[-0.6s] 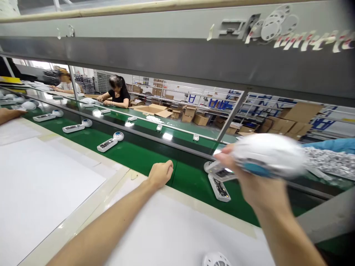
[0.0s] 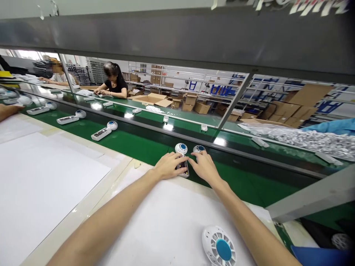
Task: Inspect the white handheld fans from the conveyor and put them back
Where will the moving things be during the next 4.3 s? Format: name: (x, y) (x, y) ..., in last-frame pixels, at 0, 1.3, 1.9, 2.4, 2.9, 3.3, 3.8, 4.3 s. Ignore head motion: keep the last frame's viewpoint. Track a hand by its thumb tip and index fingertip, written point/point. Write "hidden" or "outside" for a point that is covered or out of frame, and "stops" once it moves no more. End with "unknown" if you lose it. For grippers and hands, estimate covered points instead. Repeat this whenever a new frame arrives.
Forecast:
white handheld fan with blue center: (182, 160) (166, 143) (125, 136) stops
white handheld fan with blue center: (200, 155) (224, 130) (232, 131) (238, 130) (236, 131) (249, 126) hidden hidden
left hand: (187, 170)/(189, 159) (164, 155)/(170, 155) (170, 157)/(174, 159) stops
right hand: (191, 159)/(191, 156) (217, 142)/(219, 122) (227, 147)/(231, 116) (234, 148)/(232, 116) (233, 142)/(231, 117) (242, 137)/(239, 115) unknown

